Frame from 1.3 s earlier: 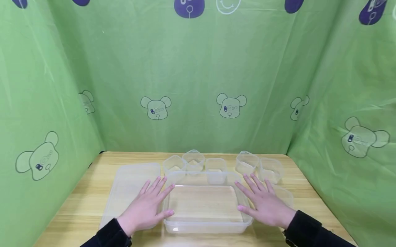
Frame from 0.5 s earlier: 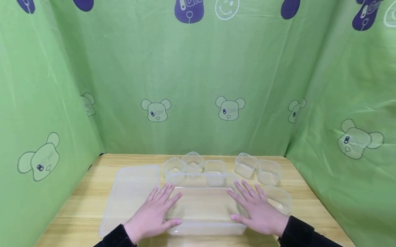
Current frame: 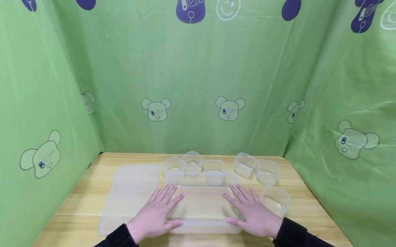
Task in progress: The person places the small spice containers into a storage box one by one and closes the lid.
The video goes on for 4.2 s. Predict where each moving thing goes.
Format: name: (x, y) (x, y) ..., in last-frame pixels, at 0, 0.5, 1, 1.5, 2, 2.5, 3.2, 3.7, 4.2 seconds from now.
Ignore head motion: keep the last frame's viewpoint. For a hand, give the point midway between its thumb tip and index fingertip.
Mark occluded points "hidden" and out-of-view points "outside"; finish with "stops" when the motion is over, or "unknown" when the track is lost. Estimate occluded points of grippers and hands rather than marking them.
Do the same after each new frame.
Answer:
right hand: (234, 203) (232, 208) (229, 210) (229, 213) (229, 212) (229, 212) (230, 215) (235, 220) (236, 218)

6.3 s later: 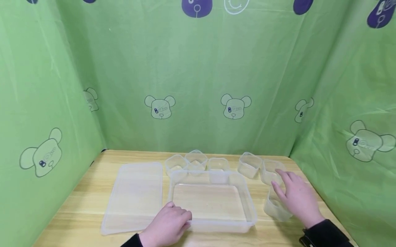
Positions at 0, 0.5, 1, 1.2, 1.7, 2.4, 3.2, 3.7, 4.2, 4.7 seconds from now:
small clear plastic spice container: (278, 204) (278, 204) (278, 204) (278, 204) (277, 204) (274, 204) (270, 189) (261, 175) (252, 173) (242, 176)
right hand: (283, 175) (279, 184) (276, 194) (275, 199) (275, 204) (277, 201) (274, 188) (263, 177) (255, 176) (248, 180)

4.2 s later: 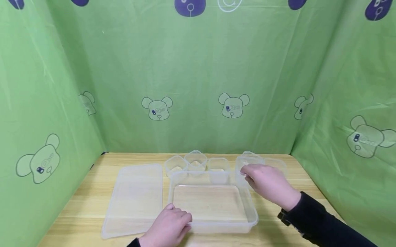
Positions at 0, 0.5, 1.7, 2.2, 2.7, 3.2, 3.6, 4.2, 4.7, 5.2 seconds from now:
small clear plastic spice container: (250, 173) (241, 176) (232, 189) stops
right hand: (254, 175) (248, 179) (239, 192) (240, 194) (239, 195) (239, 194) (239, 194) (238, 194) (239, 192) (246, 182)

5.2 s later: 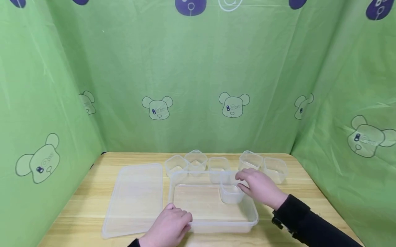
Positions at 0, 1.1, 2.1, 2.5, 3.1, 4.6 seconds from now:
right hand: (246, 182) (269, 166) (275, 170) (276, 172) stops

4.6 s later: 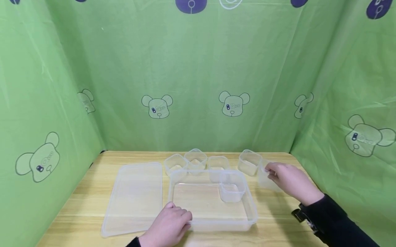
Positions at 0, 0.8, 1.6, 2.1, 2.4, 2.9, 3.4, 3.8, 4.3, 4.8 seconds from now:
small clear plastic spice container: (271, 175) (260, 178) (246, 191) (240, 201) (239, 205) (238, 208) stops
right hand: (275, 174) (265, 179) (252, 194) (246, 203) (244, 206) (243, 209) (243, 213) stops

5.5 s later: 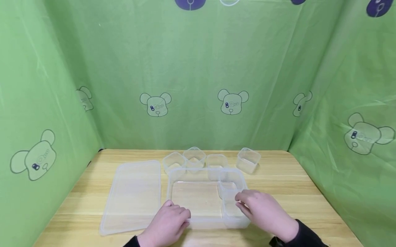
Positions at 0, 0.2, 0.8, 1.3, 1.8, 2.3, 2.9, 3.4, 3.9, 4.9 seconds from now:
right hand: (246, 202) (247, 197) (254, 176) (256, 166) (254, 158) (252, 158) (252, 160) (253, 161) (255, 162) (259, 157)

